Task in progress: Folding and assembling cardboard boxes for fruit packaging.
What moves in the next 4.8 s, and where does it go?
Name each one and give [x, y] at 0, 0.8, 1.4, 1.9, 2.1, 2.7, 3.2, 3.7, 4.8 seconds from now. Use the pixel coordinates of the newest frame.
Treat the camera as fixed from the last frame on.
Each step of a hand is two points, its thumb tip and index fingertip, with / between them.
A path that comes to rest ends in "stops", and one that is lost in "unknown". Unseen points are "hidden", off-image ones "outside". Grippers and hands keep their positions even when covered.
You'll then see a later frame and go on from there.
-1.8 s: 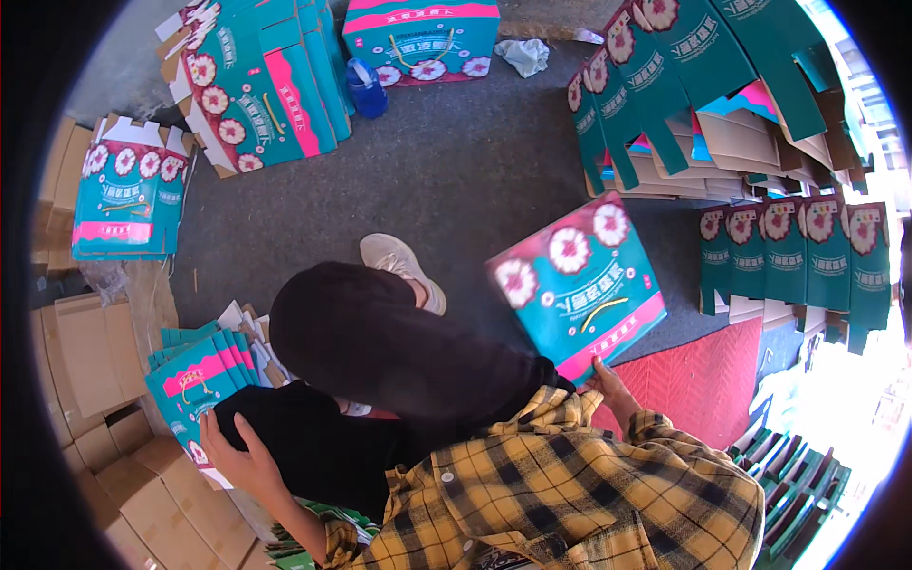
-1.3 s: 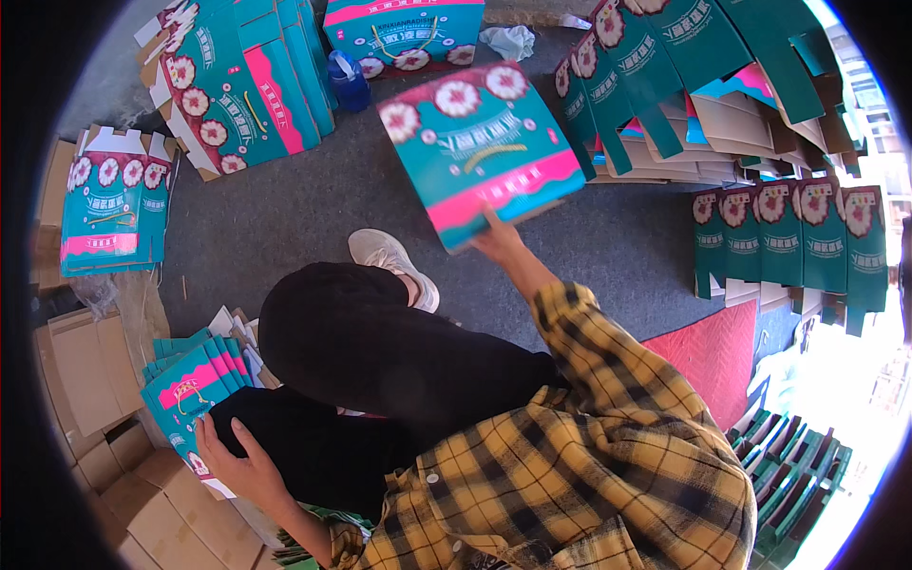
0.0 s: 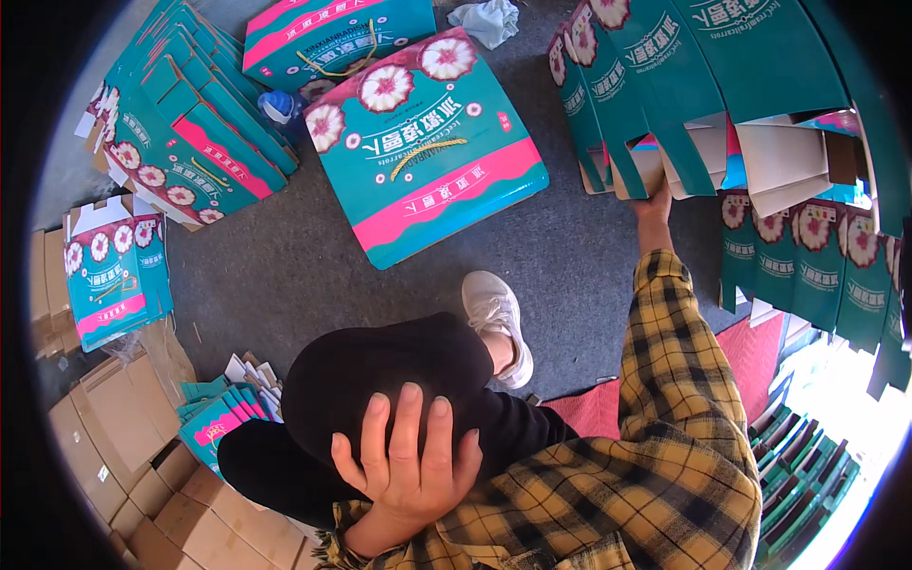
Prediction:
teal and pink fruit gift box: [425, 147] [425, 147] [425, 147] [425, 147] [425, 147] [425, 147] [425, 147] [472, 148] [596, 104]
stack of assembled teal boxes: [698, 88] [740, 188] [763, 338] [763, 331] [764, 328] [768, 359] outside stops
left hand: [463, 430]/[434, 399] [449, 434]/[419, 403] [429, 432]/[410, 411] [424, 459]/[409, 443] [413, 459]/[395, 444] [403, 459]/[383, 446] [298, 494]/[264, 487] [272, 477]/[242, 467] [357, 474]/[311, 446]
right hand: [668, 164]/[654, 155] [672, 236]/[667, 229] [674, 367]/[667, 363] [686, 360]/[677, 358] [677, 367]/[668, 366] [638, 309]/[639, 305] [569, 259]/[562, 261] [545, 173]/[539, 164] [618, 190]/[603, 191]

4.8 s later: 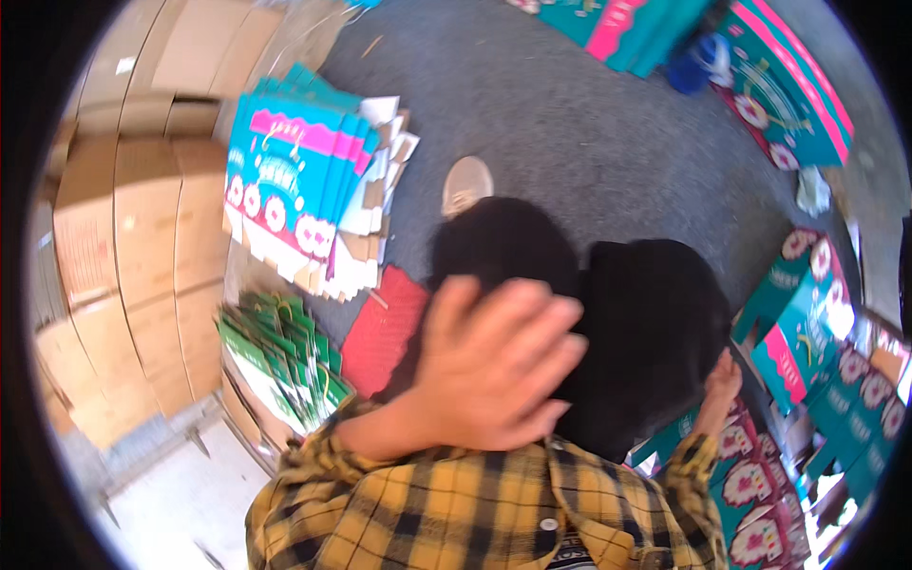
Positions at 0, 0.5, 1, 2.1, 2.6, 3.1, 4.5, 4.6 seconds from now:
teal and pink fruit gift box: [282, 182] [282, 182] [289, 190] [215, 157] [646, 200] [609, 254] [605, 173] [628, 166]
left hand: [543, 397]/[558, 334] [429, 217]/[467, 170] [342, 252]/[350, 249] [220, 207]/[228, 195] [521, 330]/[518, 282] [563, 349]/[574, 295] [469, 245]/[466, 180] [486, 260]/[510, 208]
right hand: [741, 360]/[732, 348] [777, 256]/[742, 237] [743, 266]/[744, 237] [753, 283]/[763, 258] [845, 155]/[733, 80] [715, 172]/[695, 160] [722, 63]/[710, 74] [725, 57]/[717, 71]

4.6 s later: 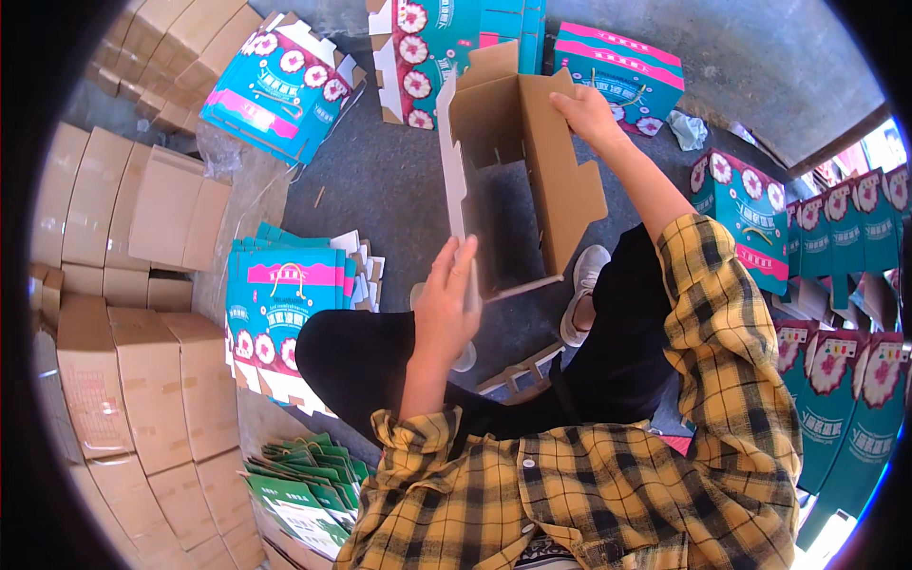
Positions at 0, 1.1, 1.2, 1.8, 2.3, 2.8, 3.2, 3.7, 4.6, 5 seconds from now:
teal and pink fruit gift box: [513, 178] [524, 201] [526, 196] [531, 195] [538, 193] [520, 187] [491, 195] [483, 201] [486, 208] [505, 241]
left hand: [466, 284]/[466, 238] [528, 300]/[517, 241] [530, 300]/[518, 240] [530, 309]/[518, 265] [554, 283]/[540, 247] [515, 276]/[517, 244] [441, 247]/[415, 231] [478, 253]/[456, 225] [362, 246]/[381, 237] [392, 261]/[414, 249]
right hand: [545, 92]/[549, 103] [529, 101]/[517, 89] [532, 101]/[522, 85] [537, 97]/[528, 66] [548, 110]/[542, 113] [585, 115]/[583, 120] [573, 146]/[564, 139] [540, 199]/[518, 173] [549, 108]/[555, 120] [556, 122]/[548, 144]

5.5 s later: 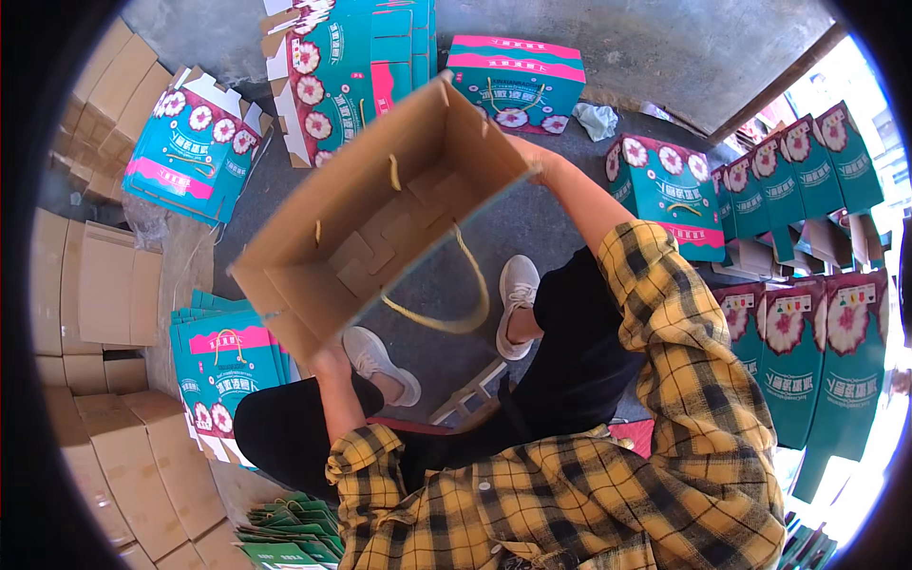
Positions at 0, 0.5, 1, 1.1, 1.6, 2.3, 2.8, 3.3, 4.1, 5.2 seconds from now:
teal and pink fruit gift box: [382, 221] [435, 243] [428, 238] [432, 235] [437, 241] [436, 245] [432, 256] [438, 255] [535, 180] [687, 188]
left hand: [295, 320]/[300, 299] [344, 298]/[349, 285] [379, 284]/[373, 276] [382, 285]/[375, 277] [353, 300]/[351, 282] [395, 294]/[346, 267] [390, 293]/[356, 272] [395, 290]/[379, 281] [466, 233]/[452, 231] [589, 248]/[595, 227]
right hand: [472, 123]/[459, 135] [489, 173]/[494, 179] [472, 182]/[482, 185] [467, 170]/[478, 172] [480, 180]/[488, 153] [482, 196]/[464, 176] [496, 192]/[516, 188] [503, 213]/[524, 201] [615, 141]/[618, 116] [641, 203]/[665, 171]

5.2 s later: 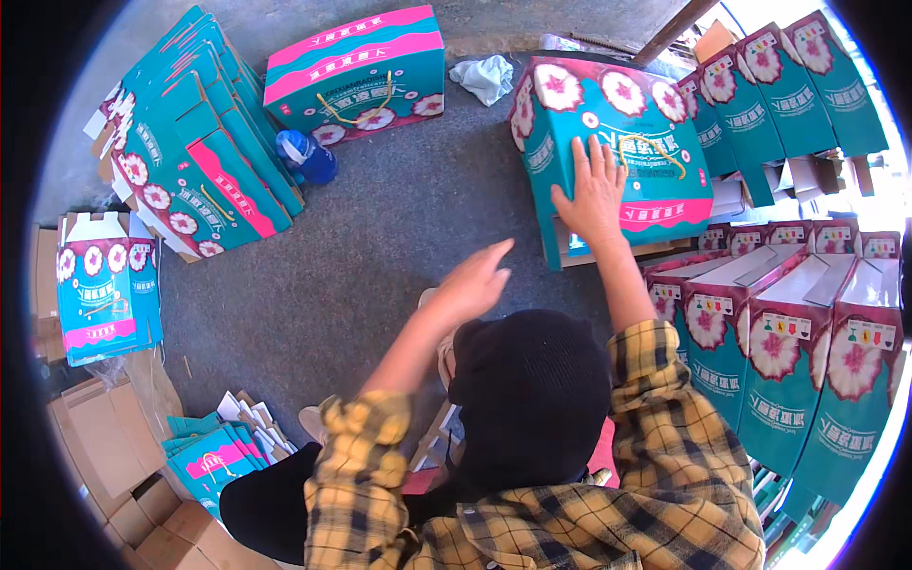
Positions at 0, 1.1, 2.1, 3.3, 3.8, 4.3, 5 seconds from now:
teal and pink fruit gift box: [214, 477] [214, 477] [252, 470] [172, 455] [252, 406] [244, 367] [337, 327]
left hand: [505, 271]/[508, 237] [282, 528]/[246, 521] [299, 496]/[305, 478] [227, 537]/[221, 522] [302, 487]/[286, 472] [322, 464]/[301, 447] [400, 468]/[348, 417]
right hand: [561, 183]/[583, 135] [471, 191]/[448, 151] [387, 314]/[366, 275] unknown

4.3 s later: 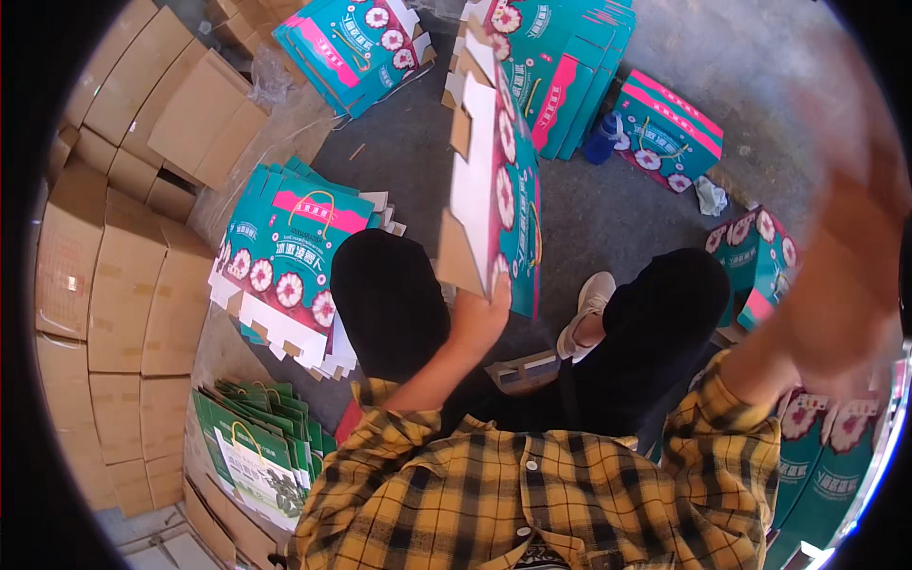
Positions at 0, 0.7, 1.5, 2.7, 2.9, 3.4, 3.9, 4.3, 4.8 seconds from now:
teal and pink fruit gift box: [494, 178] [566, 229] [577, 218] [566, 201] [566, 203] [558, 220] [555, 231] stops
left hand: [503, 275]/[495, 252] [551, 333]/[539, 274] [540, 295]/[562, 256] [531, 274]/[526, 244] [562, 295]/[554, 261] [514, 298]/[529, 268] [507, 280]/[490, 246] [519, 288]/[503, 249] [520, 294]/[508, 259]

